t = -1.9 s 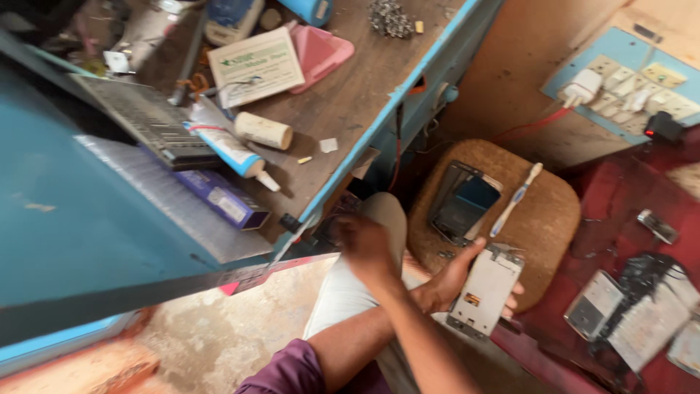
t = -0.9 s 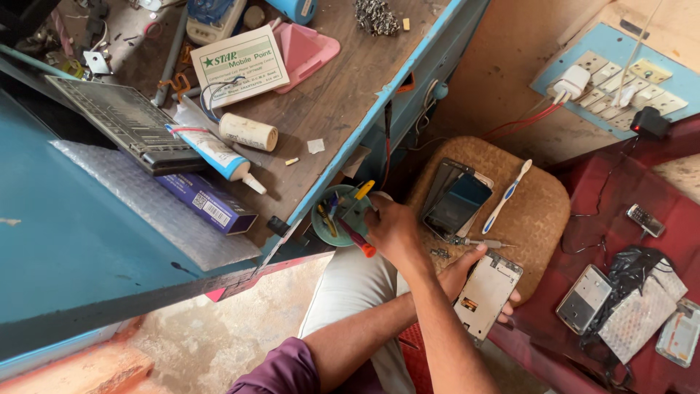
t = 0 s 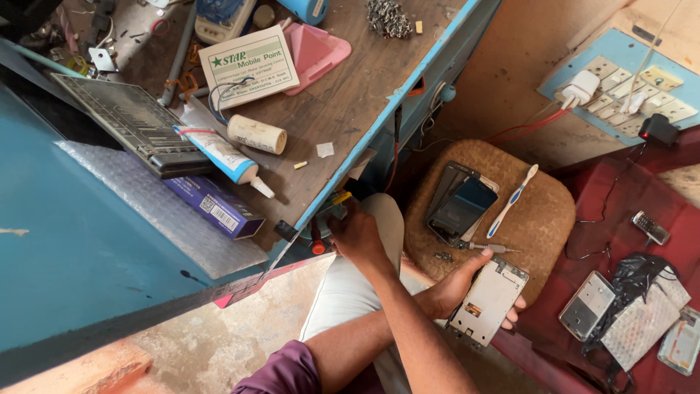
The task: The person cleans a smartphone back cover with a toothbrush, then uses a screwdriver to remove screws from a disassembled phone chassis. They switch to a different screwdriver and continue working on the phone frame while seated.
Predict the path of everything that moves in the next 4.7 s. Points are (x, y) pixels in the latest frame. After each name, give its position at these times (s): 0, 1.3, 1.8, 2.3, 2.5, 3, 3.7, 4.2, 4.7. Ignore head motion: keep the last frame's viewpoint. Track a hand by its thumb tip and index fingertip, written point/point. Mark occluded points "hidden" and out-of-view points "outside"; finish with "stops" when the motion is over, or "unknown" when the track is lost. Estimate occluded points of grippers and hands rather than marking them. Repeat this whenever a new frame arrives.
silver phone chassis: (488, 302) (485, 299) (485, 300) (484, 301) (480, 299) (486, 287) (445, 314) (476, 300) (467, 300)
green-handled screwdriver: hidden hidden hidden hidden hidden (373, 181) (446, 259) (451, 339) (503, 349)
left hand: (488, 247)/(522, 285) (484, 246)/(517, 282) (484, 246)/(518, 282) (481, 247)/(512, 280) (479, 246)/(512, 276) (476, 247)/(503, 281) (467, 239)/(499, 269) (474, 250)/(508, 281) (468, 248)/(505, 277)
right hand: (328, 218)/(337, 205) (330, 204)/(329, 209) (329, 199)/(327, 210) (349, 184)/(346, 198) (350, 179)/(348, 195) (405, 182)/(398, 189) (473, 209)/(459, 211) (439, 328)/(432, 317) (501, 372)/(504, 359)

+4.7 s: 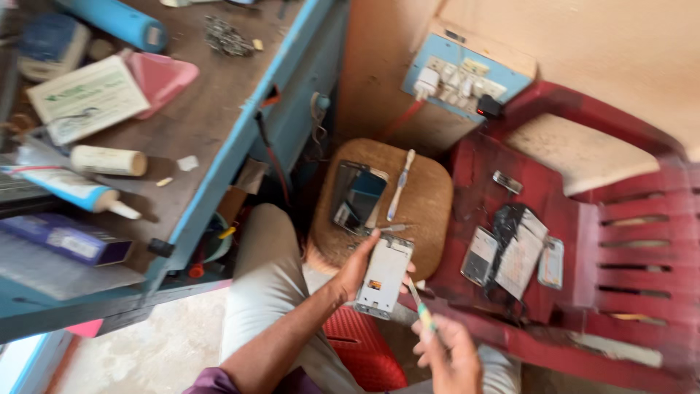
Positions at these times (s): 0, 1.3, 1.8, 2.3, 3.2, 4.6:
green-handled screwdriver: (422, 311) (435, 283) (431, 280) (427, 276) (422, 269) (433, 267)
left hand: (375, 229)/(412, 247) (390, 248)/(416, 249) (383, 243)/(411, 254) (382, 241)/(411, 244) (380, 235)/(411, 239) (375, 230)/(416, 243)
right hand: (423, 332)/(425, 319) (439, 280)/(446, 288) (427, 285)/(440, 273) (426, 279)/(432, 270) (427, 274)/(430, 266) (443, 276)/(447, 266)

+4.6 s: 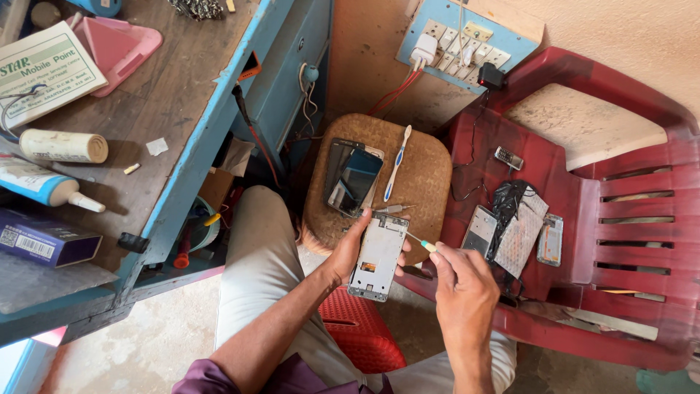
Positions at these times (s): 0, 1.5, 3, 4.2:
left hand: (366, 208)/(408, 220) (373, 218)/(403, 223) (370, 214)/(405, 220) (378, 209)/(406, 234)
right hand: (438, 254)/(441, 243) (421, 256)/(419, 245) (421, 246)/(426, 243) (436, 244)/(435, 235)

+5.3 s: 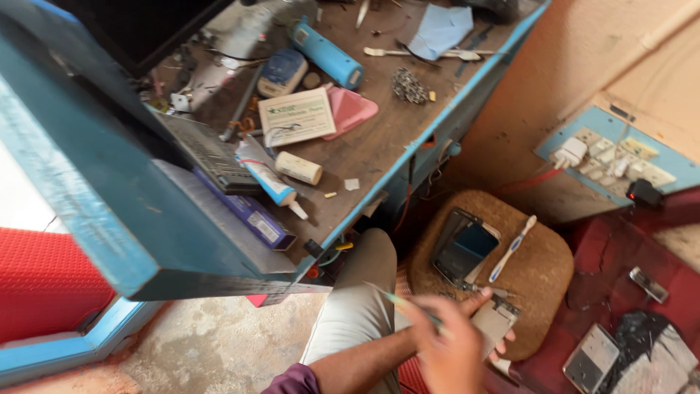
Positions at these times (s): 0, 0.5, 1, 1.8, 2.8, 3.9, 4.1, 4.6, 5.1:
silver phone chassis: (491, 326) (477, 351) (477, 349) (486, 339) hidden hidden (504, 337) (492, 351) (489, 354)
large black smartphone: hidden hidden hidden hidden (465, 269) (424, 53) stops
left hand: (487, 293)/(507, 325) (482, 300)/(514, 327) (477, 300)/(508, 329) (482, 311)/(503, 346) (475, 295)/(490, 337) (484, 299)/(500, 342) (485, 306)/(501, 350) (489, 321)/(502, 368) (492, 318)/(503, 364)
right hand: (414, 316)/(417, 307) (321, 275)/(323, 269) (369, 233)/(367, 227) (376, 214)/(363, 207) (498, 281)/(488, 273) (473, 96)/(473, 105) (416, 223)/(409, 215) (349, 213)/(350, 202) (346, 218)/(349, 208)

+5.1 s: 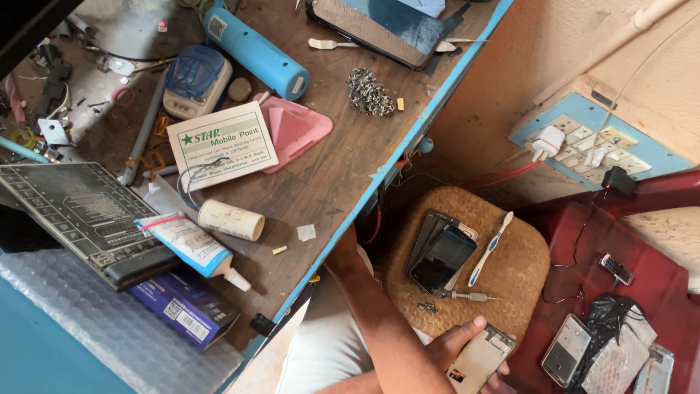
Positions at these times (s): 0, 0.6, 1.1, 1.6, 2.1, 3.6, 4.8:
silver phone chassis: (480, 360) (466, 360) (464, 351) (458, 365) (458, 361) (460, 356) (462, 357)
teal cup of tools: (301, 292) (301, 292) (301, 292) (301, 292) (301, 292) (286, 291) (278, 281)
white screwdriver kit box: hidden (333, 251) (362, 275) (541, 303) (527, 284) (527, 287) (517, 282)
left hand: (479, 321)/(495, 369) (468, 314)/(488, 361) (461, 312)/(482, 345) (468, 316)/(488, 362) (468, 311)/(489, 352) (471, 308)/(486, 352) (463, 308)/(491, 342)
right hand: (309, 224)/(311, 212) (325, 298)/(370, 240) (371, 332)/(411, 274) (535, 353)/(580, 338) (500, 321)/(550, 311) (300, 268)/(297, 259) (491, 321)/(531, 310)

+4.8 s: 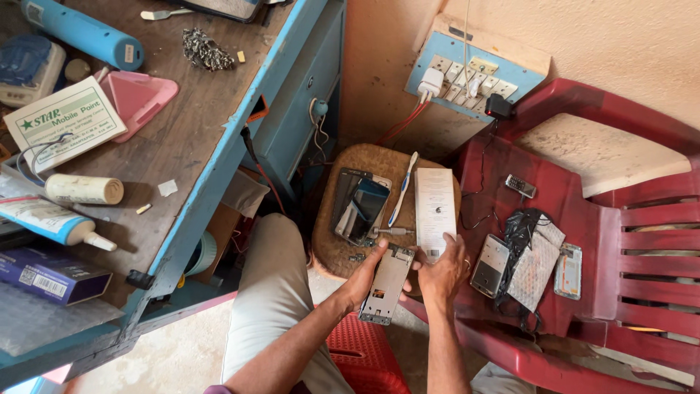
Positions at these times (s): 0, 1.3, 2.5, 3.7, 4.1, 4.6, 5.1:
silver phone chassis: (387, 285) (386, 291) (387, 284) (379, 266) (377, 264) (367, 253) (370, 256)
white screwdriver kit box: (435, 212) (426, 217) (434, 216) (428, 220) (429, 218) (423, 218) (415, 217)
left hand: (380, 241)/(413, 267) (391, 248)/(409, 270) (380, 236)/(415, 246) (363, 222)/(399, 223) (360, 220)/(397, 219) (346, 211)/(386, 208) (350, 213)/(388, 217)
right hand: (418, 252)/(448, 232) (426, 245)/(439, 239) (420, 254)/(440, 249) (433, 249)/(443, 241) (404, 257)/(444, 254) (384, 272)/(395, 244) (432, 258)/(432, 245)

